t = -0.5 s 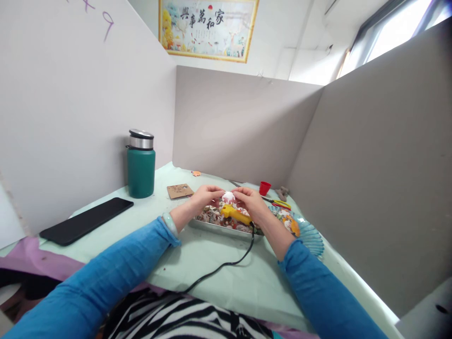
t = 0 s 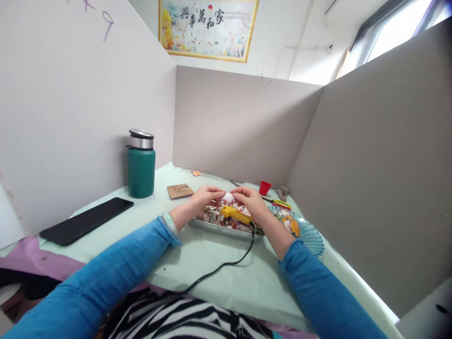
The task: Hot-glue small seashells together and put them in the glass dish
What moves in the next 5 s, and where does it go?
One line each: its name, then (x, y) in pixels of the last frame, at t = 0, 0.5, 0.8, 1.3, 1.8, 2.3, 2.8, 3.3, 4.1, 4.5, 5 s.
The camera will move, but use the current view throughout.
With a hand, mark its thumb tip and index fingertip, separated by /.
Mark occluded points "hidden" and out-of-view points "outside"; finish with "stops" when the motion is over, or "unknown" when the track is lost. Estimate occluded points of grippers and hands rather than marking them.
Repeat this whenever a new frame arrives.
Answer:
white and pink seashell piece: (228, 198) (228, 198) (228, 201) (230, 200) (230, 196) (226, 192) (227, 193) (278, 206) (298, 227) stops
right hand: (234, 195)/(231, 194) (234, 195)/(231, 194) (232, 197)/(231, 197) (232, 199)/(230, 193) (234, 192)/(233, 192) (229, 195)/(231, 198) (229, 196)/(232, 198) (280, 207)/(282, 209) (300, 230)/(302, 232) (296, 228)/(295, 222) (295, 230)/(296, 223)

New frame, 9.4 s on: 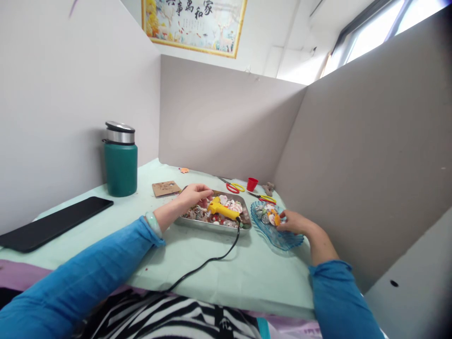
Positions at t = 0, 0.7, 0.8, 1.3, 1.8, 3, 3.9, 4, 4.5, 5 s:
yellow hot glue gun: (222, 209) (222, 209) (222, 209) (222, 209) (222, 209) (222, 209) (221, 208) (221, 208) (230, 188) (234, 189)
left hand: (215, 193)/(211, 196) (216, 192)/(212, 196) (215, 193)/(212, 196) (217, 193)/(213, 197) (217, 194)/(213, 197) (217, 194)/(213, 198) (202, 198)/(204, 198) (199, 202)/(203, 202) (198, 208)/(200, 208) (205, 203)/(208, 201)
right hand: (278, 229)/(279, 219) (272, 224)/(275, 213) (273, 226)/(275, 217) (270, 225)/(277, 219) (271, 223)/(279, 217) (280, 207)/(284, 212) (226, 215)/(226, 210) (227, 213)/(226, 208) (227, 203)/(227, 200) (228, 200)/(230, 199)

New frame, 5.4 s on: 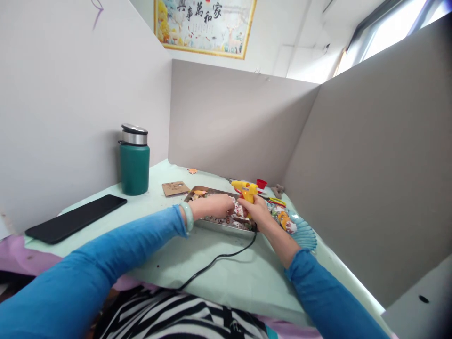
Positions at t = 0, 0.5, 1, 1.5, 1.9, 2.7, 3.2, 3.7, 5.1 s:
yellow hot glue gun: (246, 189) (249, 188) (246, 189) (241, 192) (242, 191) (247, 190) (249, 188) (249, 188) (236, 200)
small dark seashell: hidden hidden (217, 201) (228, 206) (232, 205) (230, 201) (230, 199) (233, 198) (217, 190)
left hand: (224, 212)/(227, 215) (226, 214)/(228, 213) (219, 203)/(219, 202) (228, 207)/(228, 208) (228, 212)/(231, 210) (222, 210)/(229, 206) (232, 205)/(229, 203) (232, 202)/(234, 200) (221, 191)/(217, 191)

